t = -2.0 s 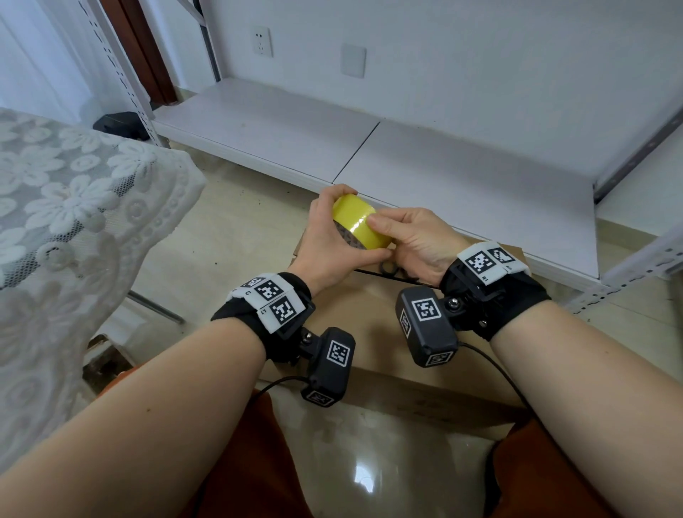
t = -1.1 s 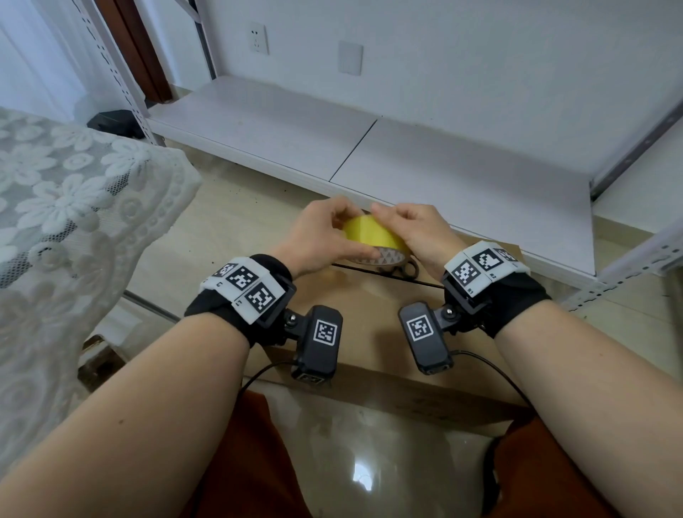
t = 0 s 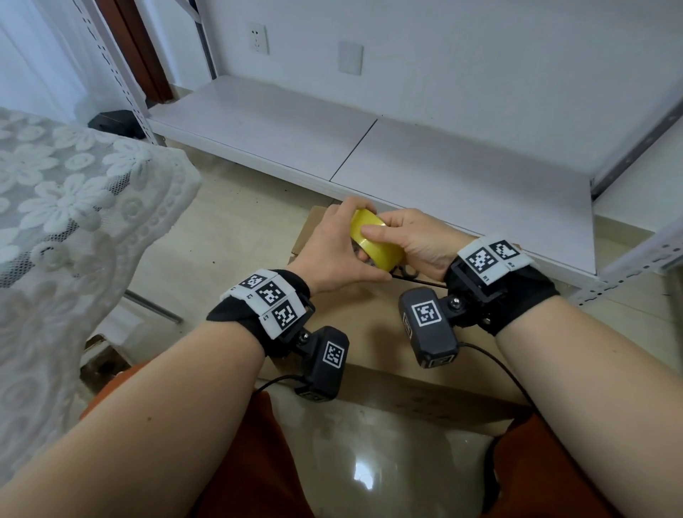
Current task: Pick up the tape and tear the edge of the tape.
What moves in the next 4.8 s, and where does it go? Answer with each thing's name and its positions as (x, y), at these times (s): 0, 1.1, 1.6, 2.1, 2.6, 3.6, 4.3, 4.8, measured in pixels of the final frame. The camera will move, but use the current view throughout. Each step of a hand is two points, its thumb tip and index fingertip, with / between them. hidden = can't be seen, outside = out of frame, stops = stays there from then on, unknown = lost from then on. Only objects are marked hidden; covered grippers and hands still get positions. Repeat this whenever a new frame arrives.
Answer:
left hand: (388, 277)/(374, 213) (382, 271)/(365, 214) (379, 272)/(365, 214) stops
right hand: (358, 231)/(357, 244) (360, 236)/(352, 238) (367, 238)/(370, 239) (372, 240)/(365, 237) (370, 233)/(369, 234) (363, 231)/(354, 238) (353, 247)/(353, 245) (350, 244)/(351, 239)

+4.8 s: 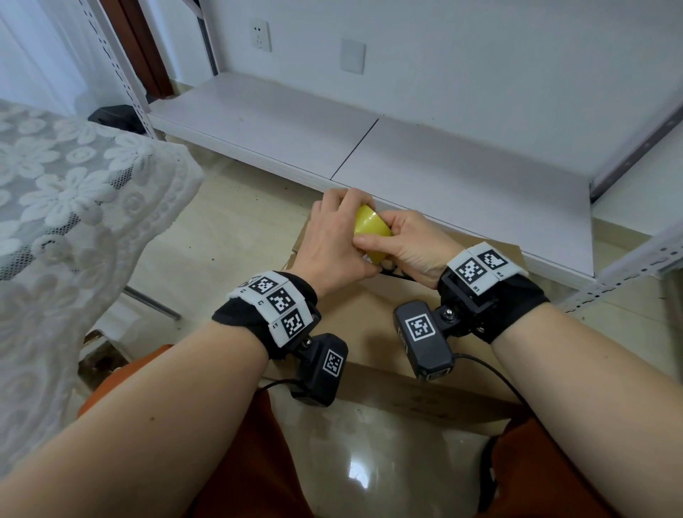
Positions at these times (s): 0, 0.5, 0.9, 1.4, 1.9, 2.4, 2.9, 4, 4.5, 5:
left hand: (378, 266)/(369, 211) (384, 266)/(367, 195) (375, 269)/(368, 203) (374, 274)/(368, 206) (375, 281)/(368, 210) (373, 278)/(366, 210) (374, 273)/(364, 205) (376, 268)/(364, 199) (374, 272)/(366, 203) (382, 274)/(368, 197)
right hand: (351, 242)/(352, 237) (352, 241)/(354, 238) (350, 247)/(356, 247) (352, 241)/(356, 247) (352, 234)/(354, 249) (356, 229)/(350, 246) (361, 222)/(351, 241) (364, 237)/(355, 231) (360, 245)/(353, 242) (364, 246)/(358, 242)

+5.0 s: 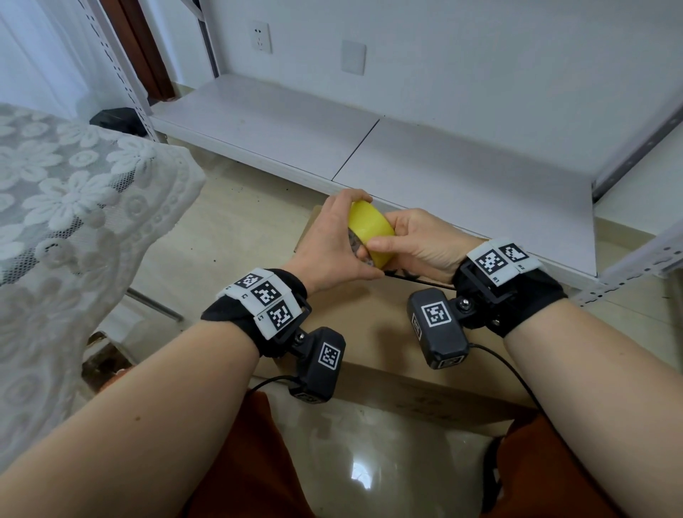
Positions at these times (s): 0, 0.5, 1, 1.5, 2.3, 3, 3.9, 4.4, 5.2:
yellow tape roll: (370, 233) (355, 229) (352, 228) (351, 226) (352, 225) (357, 236) (361, 244) (360, 244) (363, 235)
left hand: (384, 275)/(370, 198) (381, 246)/(347, 234) (373, 236)/(347, 229) (377, 231)/(344, 229) (378, 232)/(345, 231) (388, 244)/(351, 234) (397, 250)/(364, 242) (396, 244)/(368, 233) (360, 228)/(359, 196)
right hand: (366, 247)/(360, 243) (366, 239)/(377, 228) (371, 229)/(372, 235) (365, 228)/(368, 232) (364, 221)/(371, 227) (384, 217)/(385, 223) (374, 234)/(386, 235) (384, 226)/(399, 228) (402, 207)/(415, 211)

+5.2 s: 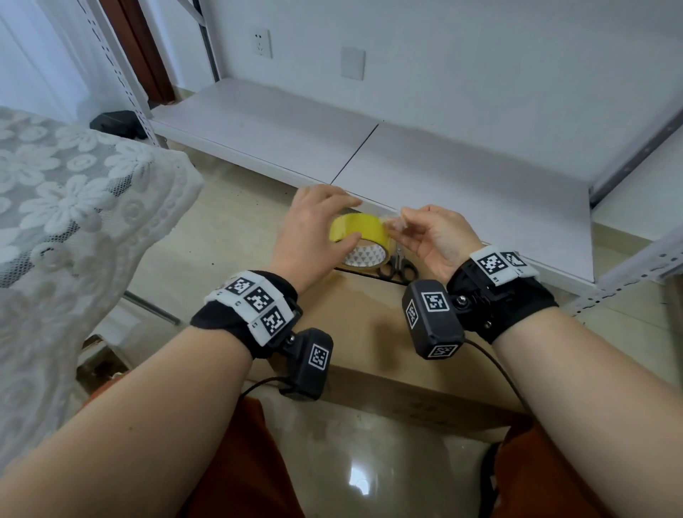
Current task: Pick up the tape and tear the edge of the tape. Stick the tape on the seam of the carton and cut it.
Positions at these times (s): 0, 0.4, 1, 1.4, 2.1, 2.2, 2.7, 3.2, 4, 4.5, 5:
yellow tape roll: (360, 240) (361, 242) (348, 267) (314, 244) (331, 268) (338, 264) (324, 262) (335, 254) (335, 254) (337, 245) (335, 248)
black-handled scissors: (398, 263) (397, 253) (395, 241) (394, 235) (390, 249) (391, 249) (399, 260) stops
left hand: (357, 233)/(356, 202) (383, 251)/(366, 226) (353, 224)/(348, 230) (284, 196)/(292, 216) (304, 242)/(307, 248) (307, 243)/(310, 247) (302, 246)/(303, 249) (300, 251)/(304, 252) (284, 246)/(295, 252) stops
right hand: (399, 213)/(411, 217) (379, 214)/(385, 218) (365, 206)/(358, 213) (350, 237)/(358, 254) (411, 267)/(397, 253) (412, 262)/(400, 255) (311, 295)/(329, 259) (347, 252)/(356, 249) (348, 257)/(357, 249) (354, 243)/(351, 250) (337, 256)/(343, 258)

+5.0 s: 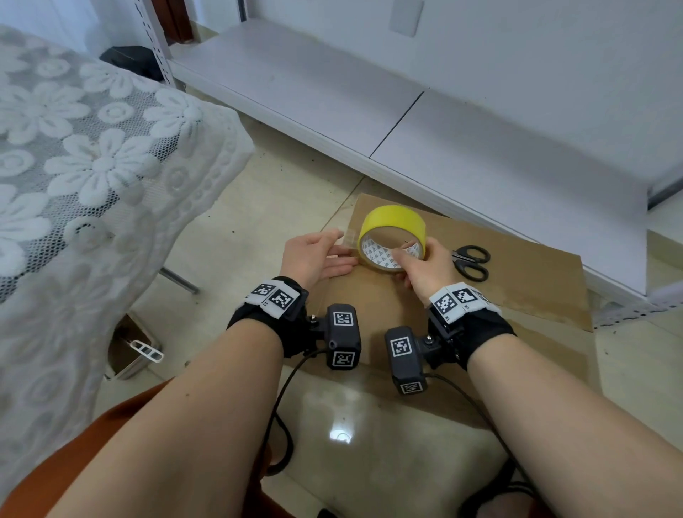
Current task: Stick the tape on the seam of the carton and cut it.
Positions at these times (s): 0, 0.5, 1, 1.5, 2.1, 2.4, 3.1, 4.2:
yellow tape roll: (391, 239) (387, 249) (383, 253) (385, 255) (389, 253) (389, 252) (388, 252) (395, 256)
left hand: (338, 233)/(343, 239) (332, 240)/(339, 250) (331, 253)/(336, 261) (337, 259)/(320, 266) (338, 268)/(343, 248) (366, 284)/(364, 243) (366, 281)/(361, 243) (371, 281)/(338, 280)
right hand: (393, 248)/(401, 252) (401, 248)/(399, 251) (399, 257)/(397, 255) (399, 257)/(398, 254) (400, 255)/(401, 256) (402, 255)/(406, 251) (403, 256)/(409, 246) (414, 258)/(418, 251)

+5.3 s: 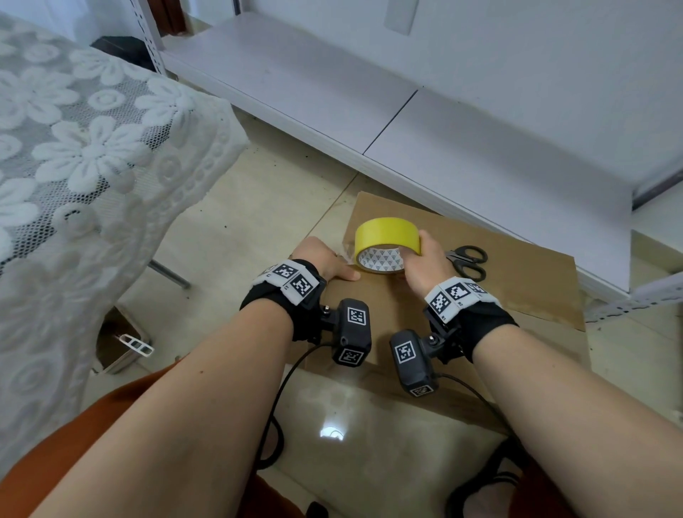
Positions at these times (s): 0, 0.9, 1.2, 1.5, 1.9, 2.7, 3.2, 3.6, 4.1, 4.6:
yellow tape roll: (386, 246) (387, 248) (394, 253) (398, 254) (399, 252) (410, 257) (415, 258) (412, 259) (419, 259) (421, 261)
left hand: (362, 276)/(332, 264) (362, 279)/(336, 253) (363, 279)/(336, 247) (360, 278)/(335, 243) (371, 285)/(367, 242) (367, 283)/(370, 241) (377, 290)/(387, 237) (383, 304)/(387, 240) stops
right hand: (406, 245)/(402, 239) (407, 254)/(408, 246) (417, 259)/(416, 247) (420, 261)/(417, 247) (414, 254)/(424, 250) (433, 262)/(431, 256) (441, 266)/(437, 250) (422, 260)/(430, 266) (440, 263)/(437, 268) (444, 266)/(441, 269)

